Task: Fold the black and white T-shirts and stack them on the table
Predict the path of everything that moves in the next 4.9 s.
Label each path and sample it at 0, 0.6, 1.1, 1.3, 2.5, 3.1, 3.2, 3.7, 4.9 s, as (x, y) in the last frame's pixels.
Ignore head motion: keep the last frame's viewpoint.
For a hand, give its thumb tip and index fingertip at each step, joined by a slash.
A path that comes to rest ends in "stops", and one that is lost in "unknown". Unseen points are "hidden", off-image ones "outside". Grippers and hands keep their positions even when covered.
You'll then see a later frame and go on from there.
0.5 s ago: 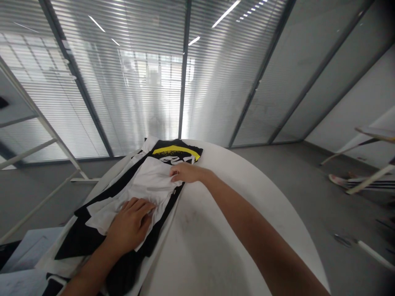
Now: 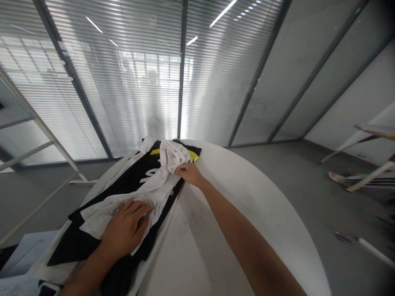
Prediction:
left hand: (144, 217)/(153, 210) (144, 213)/(152, 210) (158, 194)/(163, 188) (162, 180)/(162, 167) unknown
right hand: (179, 171)/(177, 173) (186, 149)/(190, 134) (191, 189)/(183, 188) (198, 207)/(192, 209) unknown

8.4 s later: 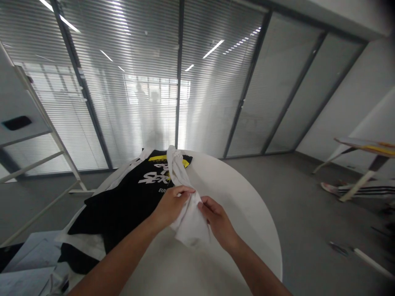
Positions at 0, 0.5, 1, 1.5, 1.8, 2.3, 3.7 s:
white T-shirt: (188, 206) (187, 221) (182, 233) (181, 223) (185, 214) (186, 211) (187, 209)
left hand: (190, 192)/(196, 193) (134, 205)/(138, 206) (168, 184)/(168, 189) (179, 176)/(177, 172) (168, 170)/(167, 165) (160, 169)/(160, 166) (150, 164)/(152, 164)
right hand: (199, 203)/(197, 205) (249, 210)/(248, 216) (200, 195)/(198, 197) (183, 184)/(182, 179) (202, 172)/(200, 172) (220, 179)/(218, 176) (231, 173)/(230, 170)

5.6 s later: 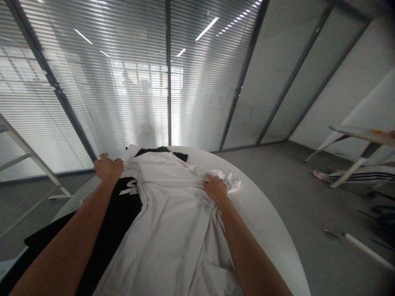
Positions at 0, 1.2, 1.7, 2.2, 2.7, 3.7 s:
white T-shirt: (173, 222) (179, 217) (178, 217) (177, 215) (176, 213) (179, 207)
left hand: (127, 156)/(120, 153) (154, 175)/(156, 167) (154, 175)/(154, 170) (154, 175)/(154, 173) (156, 174)/(154, 176) (164, 146)/(163, 147)
right hand: (206, 182)/(207, 176) (202, 174)/(203, 169) (199, 170)/(200, 171) (202, 166)/(201, 164) (200, 168)/(199, 164) (201, 157)/(203, 152)

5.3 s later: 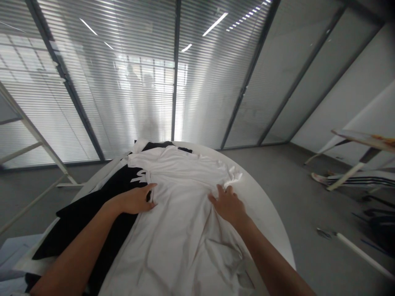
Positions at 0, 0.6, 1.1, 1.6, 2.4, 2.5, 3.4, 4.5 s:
right hand: (210, 195)/(218, 187) (225, 215)/(226, 206) (239, 219)/(238, 212) (211, 212)/(212, 200) unknown

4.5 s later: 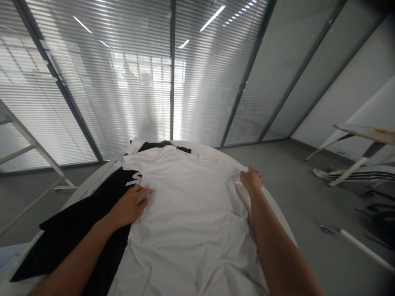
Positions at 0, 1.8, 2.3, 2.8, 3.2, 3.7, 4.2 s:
white T-shirt: (188, 217) (178, 214) (177, 211) stops
right hand: (244, 173)/(248, 168) (204, 175)/(205, 168) stops

